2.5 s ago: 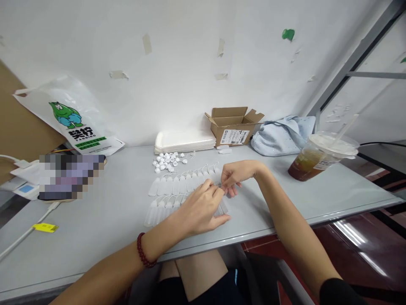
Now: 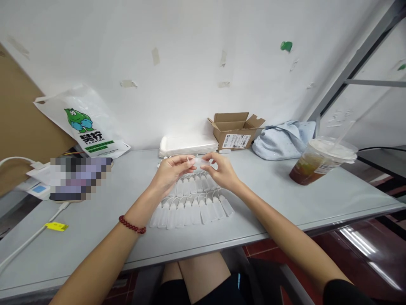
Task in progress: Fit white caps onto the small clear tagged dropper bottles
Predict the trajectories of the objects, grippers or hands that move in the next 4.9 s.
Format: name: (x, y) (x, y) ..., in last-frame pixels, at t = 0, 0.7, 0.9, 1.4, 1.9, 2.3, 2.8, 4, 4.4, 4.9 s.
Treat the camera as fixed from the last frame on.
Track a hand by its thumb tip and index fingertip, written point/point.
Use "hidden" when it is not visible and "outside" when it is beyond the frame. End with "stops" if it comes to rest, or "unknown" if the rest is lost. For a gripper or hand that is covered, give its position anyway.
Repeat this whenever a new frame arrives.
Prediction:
clear dropper bottle: (201, 162) (200, 163) (206, 171) (224, 184) (227, 191) (230, 196) (233, 203) stops
clear dropper bottle: (225, 152) (225, 152) (225, 152) (225, 152) (225, 152) (225, 152) (226, 150) (210, 158) stops
small white cap: (193, 161) (196, 159) hidden hidden hidden hidden (228, 196) stops
left hand: (196, 162)/(195, 159) (199, 163)/(197, 163) (207, 174)/(206, 162) (228, 191)/(227, 180) (244, 214)/(237, 205) (239, 210)/(231, 204) (191, 160)/(199, 157) (190, 162)/(201, 154) (192, 169)/(206, 160) (186, 164)/(195, 161)
right hand: (202, 165)/(202, 163) (200, 169)/(197, 163) (203, 168)/(201, 165) (222, 183)/(226, 188) (236, 188)/(240, 192) (228, 179)/(233, 183) (231, 156)/(223, 148) (208, 160)/(206, 154) (205, 164)/(202, 156) (206, 163)/(207, 158)

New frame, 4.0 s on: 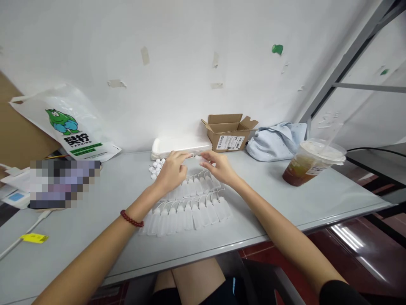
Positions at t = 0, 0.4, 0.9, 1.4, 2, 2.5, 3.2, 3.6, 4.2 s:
small white cap: hidden hidden hidden hidden hidden hidden (176, 164) (177, 164) (187, 166)
left hand: (182, 165)/(194, 156) (184, 172)/(198, 163) (178, 167)/(188, 163) (183, 169)/(188, 167) (192, 167)/(193, 170) (179, 169)/(183, 169) (175, 168)/(179, 164) (179, 165)/(180, 162) (191, 166)/(193, 167)
right hand: (201, 163)/(199, 156) (198, 167)/(195, 158) (199, 166)/(200, 161) (200, 168)/(198, 164) (198, 169)/(194, 164) (200, 168)/(197, 164) (201, 167)/(197, 164) (201, 167)/(197, 163) (198, 169)/(191, 165)

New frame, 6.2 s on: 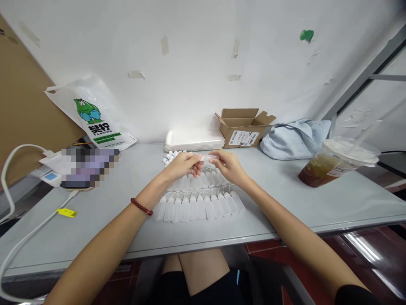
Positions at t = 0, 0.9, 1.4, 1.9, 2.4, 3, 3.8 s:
clear dropper bottle: (208, 159) (211, 160) (231, 144) (230, 152) stops
clear dropper bottle: (226, 177) (226, 177) (226, 177) (226, 177) (226, 177) (231, 174) (210, 162)
small white cap: (202, 159) (206, 160) (226, 142) (226, 152) stops
small white cap: hidden hidden hidden hidden (191, 157) (199, 162) (202, 158)
left hand: (204, 156)/(203, 166) (207, 161)/(203, 171) (182, 159)/(184, 162) (194, 161)/(198, 165) (191, 159)/(195, 157) (201, 164)/(201, 163) (206, 156)/(203, 163)
right hand: (210, 159)/(209, 159) (214, 152)/(217, 164) (233, 143)/(231, 149) (236, 153)/(230, 148) (234, 159)/(233, 162) (227, 171)/(236, 174) (213, 161)/(213, 160)

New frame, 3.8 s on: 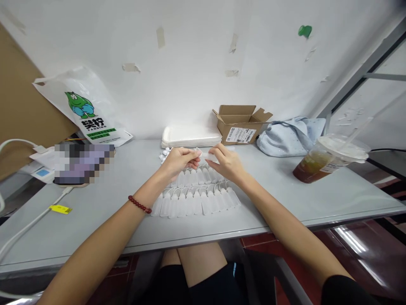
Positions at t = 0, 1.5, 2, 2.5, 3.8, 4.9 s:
right hand: (209, 157)/(210, 156) (207, 156)/(206, 154) (204, 159)/(204, 157) (203, 162)/(202, 162) (211, 152)/(209, 155) (210, 150)/(211, 157)

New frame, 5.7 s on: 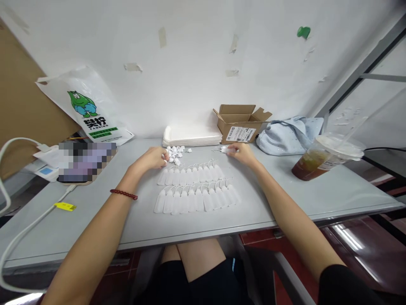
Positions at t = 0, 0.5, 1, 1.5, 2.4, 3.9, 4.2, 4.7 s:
clear dropper bottle: (219, 172) (219, 172) (220, 172) (221, 150) (209, 157) (210, 156) (209, 157) (208, 153)
small white cap: (168, 159) (174, 152) (188, 159) (198, 156) (202, 157) (203, 155) (203, 157) (202, 153)
left hand: (165, 164)/(168, 163) (174, 158)/(175, 158) (188, 161)/(188, 163) (201, 157)/(200, 155) (206, 155)/(203, 157) (209, 157)/(206, 160) (209, 155)/(203, 166) (205, 151)/(202, 163)
right hand: (228, 153)/(227, 150) (228, 150)/(227, 146) (218, 171)/(227, 173) (220, 153)/(225, 153) (208, 157)/(209, 156) (210, 154)/(208, 155) (209, 156)/(207, 156) (210, 153)/(206, 150)

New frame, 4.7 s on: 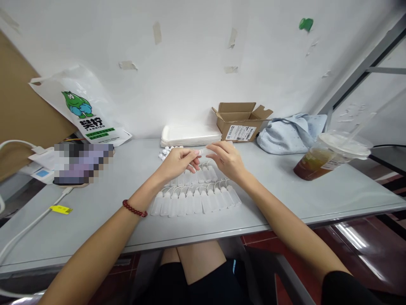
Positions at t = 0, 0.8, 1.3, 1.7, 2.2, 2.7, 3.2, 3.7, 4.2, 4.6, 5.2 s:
clear dropper bottle: (206, 153) (206, 155) (205, 156) (206, 156) (205, 156) (205, 157) (205, 156) (205, 156) (218, 148) (226, 148) (228, 151)
small white cap: (200, 153) (199, 154) (199, 156) (201, 156) (200, 156) (200, 157) (201, 157) (201, 157) (213, 148) (222, 147) (223, 150)
left hand: (203, 151)/(200, 163) (201, 155)/(199, 163) (201, 157)/(196, 169) (201, 159)/(196, 168) (202, 156)/(196, 168) (201, 159)/(199, 168) (201, 158)/(200, 166) (202, 157)/(198, 168) (174, 153)/(175, 158) (169, 160)/(172, 161) (178, 161)/(180, 161)
right hand: (208, 152)/(204, 149) (205, 156)/(204, 153) (206, 156)/(203, 157) (208, 154)/(204, 159) (205, 156)/(203, 159) (206, 155)/(205, 160) (207, 149)/(214, 162) (206, 150)/(212, 162) (217, 145)/(218, 153) (230, 150)/(226, 149) (229, 151)/(226, 151)

